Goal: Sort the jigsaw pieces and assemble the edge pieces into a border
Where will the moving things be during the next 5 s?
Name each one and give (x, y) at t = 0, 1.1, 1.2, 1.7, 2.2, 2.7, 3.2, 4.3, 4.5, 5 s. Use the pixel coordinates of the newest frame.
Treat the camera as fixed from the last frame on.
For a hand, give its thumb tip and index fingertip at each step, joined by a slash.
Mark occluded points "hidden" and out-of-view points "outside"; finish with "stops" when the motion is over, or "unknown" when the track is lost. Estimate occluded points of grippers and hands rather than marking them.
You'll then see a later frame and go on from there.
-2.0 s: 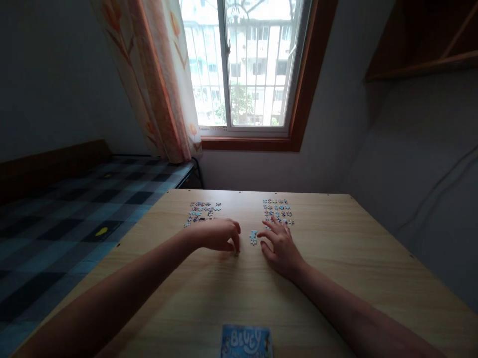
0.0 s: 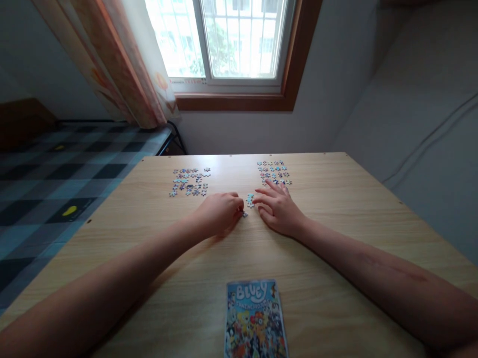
left hand: (238, 211)/(240, 214) (243, 206)/(246, 208) (243, 207)/(247, 209) (246, 210)/(245, 213) (246, 210)/(246, 213) (245, 210)/(246, 213) (245, 210)/(248, 213) (232, 208)/(236, 216) (233, 208)/(237, 215) (241, 201)/(246, 197)
right hand: (261, 208)/(252, 206) (259, 210)/(250, 207) (259, 210)/(250, 207) (258, 210)/(250, 207) (259, 210)/(250, 209) (260, 210)/(248, 209) (260, 210)/(250, 210) (276, 217)/(274, 224) stops

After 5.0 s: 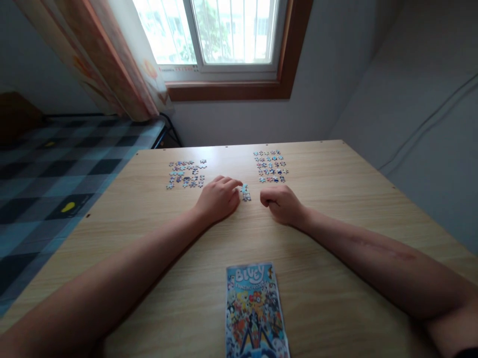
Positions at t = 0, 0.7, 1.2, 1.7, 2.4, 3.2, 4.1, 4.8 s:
small blue jigsaw piece: (193, 185) (193, 185) (193, 185) (193, 185) (215, 195) (243, 209) (248, 210) (245, 205)
left hand: (238, 191)/(243, 187) (239, 195)/(244, 192) (239, 196)/(244, 193) (235, 198)/(231, 199) (231, 192)/(218, 197) (257, 236)/(250, 237) (248, 214)/(245, 212) (243, 203)/(245, 201)
right hand: (272, 203)/(269, 210) (276, 201)/(272, 207) (274, 201)/(271, 207) (274, 202)/(270, 208) (271, 200)/(268, 205) (272, 198)/(269, 203) (261, 197)/(253, 206) (258, 202)/(244, 200)

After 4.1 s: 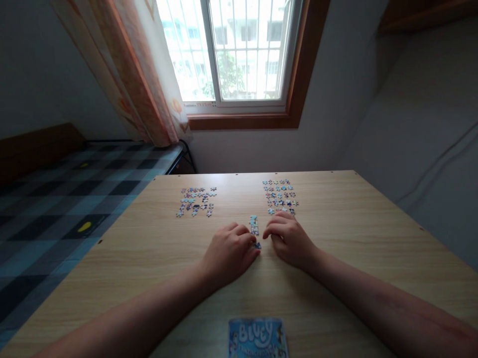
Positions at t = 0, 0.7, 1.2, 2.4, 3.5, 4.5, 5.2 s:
left hand: (257, 250)/(255, 247) (253, 237)/(255, 234) (254, 238)/(257, 236) (256, 243)/(256, 241) (255, 243)/(255, 242) (255, 241)/(259, 241) (256, 242)/(260, 243)
right hand: (272, 232)/(263, 242) (269, 236)/(254, 233) stops

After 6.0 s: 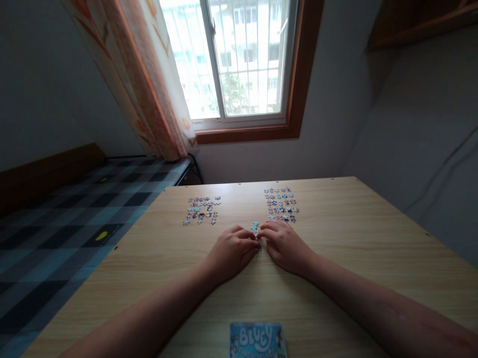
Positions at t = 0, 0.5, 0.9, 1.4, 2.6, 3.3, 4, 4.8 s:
left hand: (259, 248)/(263, 249) (259, 248)/(263, 249) (258, 248)/(262, 249) (256, 248)/(261, 248) (254, 246)/(258, 245) (249, 245)/(259, 241) (248, 247)/(258, 242) (257, 255)/(257, 256)
right hand: (269, 242)/(256, 241) (269, 241)/(257, 240) (269, 242)/(257, 241) (270, 242)/(257, 241) (271, 242)/(255, 236) (260, 250)/(259, 246) (261, 250)/(260, 252) (267, 242)/(259, 240)

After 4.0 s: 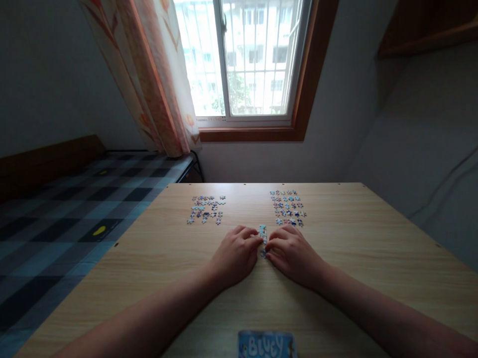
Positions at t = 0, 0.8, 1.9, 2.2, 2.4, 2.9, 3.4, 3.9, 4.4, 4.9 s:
left hand: (255, 250)/(265, 245) (265, 258)/(264, 259) (264, 262)/(262, 258) (264, 261)/(263, 258) (263, 259)/(264, 257) (264, 257)/(264, 255) (264, 257)/(265, 254) (261, 252)/(263, 251) (262, 251)/(264, 248) (262, 256)/(264, 249)
right hand: (268, 253)/(266, 255) (275, 245)/(266, 242) (275, 247)/(264, 246) stops

